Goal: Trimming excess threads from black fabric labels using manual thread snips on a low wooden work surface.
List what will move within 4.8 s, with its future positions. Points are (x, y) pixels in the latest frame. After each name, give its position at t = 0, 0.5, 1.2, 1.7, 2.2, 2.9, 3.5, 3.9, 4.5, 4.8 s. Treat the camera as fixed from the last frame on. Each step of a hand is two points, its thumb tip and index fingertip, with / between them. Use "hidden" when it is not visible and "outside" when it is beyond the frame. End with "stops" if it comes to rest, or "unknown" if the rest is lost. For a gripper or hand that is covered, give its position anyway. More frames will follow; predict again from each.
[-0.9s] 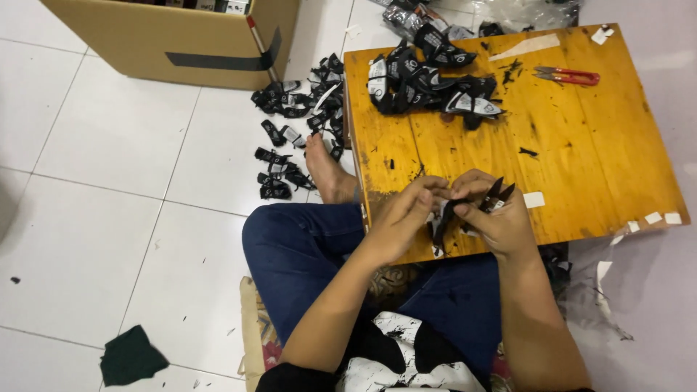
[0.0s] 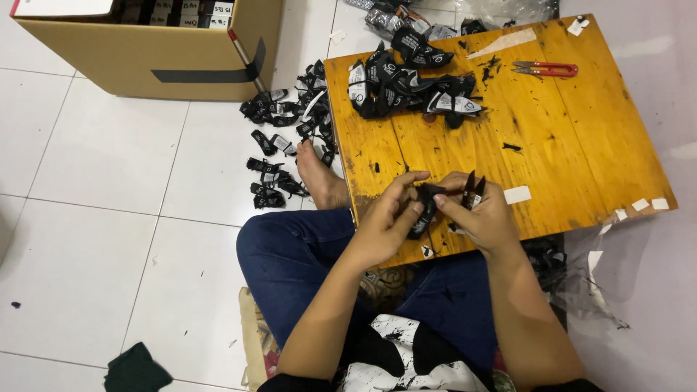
black fabric label: (424, 209) (427, 226) (415, 210) (412, 209) (412, 210) (403, 198) (414, 205) (417, 208) (416, 212) (417, 217)
black thread snips: (472, 195) (471, 202) (468, 193) (468, 194) (465, 190) (424, 207) (427, 209) hidden hidden hidden
left hand: (417, 207)/(426, 176) (436, 210)/(429, 194) (414, 195)/(420, 174) (408, 192)/(422, 191) (423, 209)/(430, 208) (391, 178)/(410, 167) (407, 187)/(427, 178) (411, 191)/(432, 183) (415, 193)/(431, 186) (421, 198)/(429, 191)
right hand: (431, 199)/(434, 192) (433, 193)/(430, 202) (424, 198)/(430, 191) (430, 195)/(434, 190) (432, 191)/(435, 189) (434, 185)/(436, 217) (439, 181)/(448, 223) (440, 183)/(450, 223) (438, 184)/(451, 223) (436, 187)/(453, 224)

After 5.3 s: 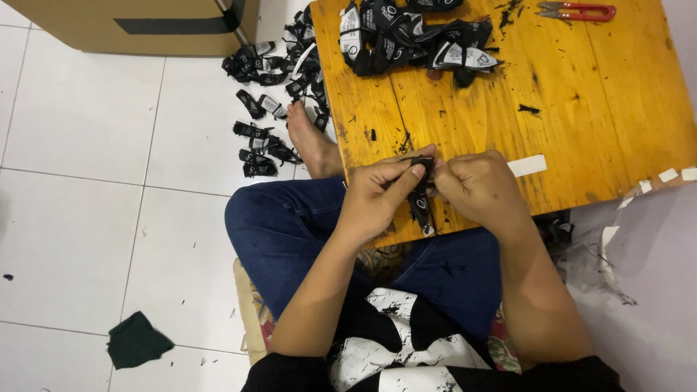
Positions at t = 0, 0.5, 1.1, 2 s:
black fabric label: (420, 192) (421, 192) (420, 192) (407, 167)
left hand: (425, 170)/(434, 158) (423, 169)/(434, 157) (425, 169)/(435, 158) (402, 159)/(411, 134)
right hand: (438, 160)/(457, 201) (437, 159)/(453, 203) (438, 162)/(450, 203) (429, 160)/(431, 204)

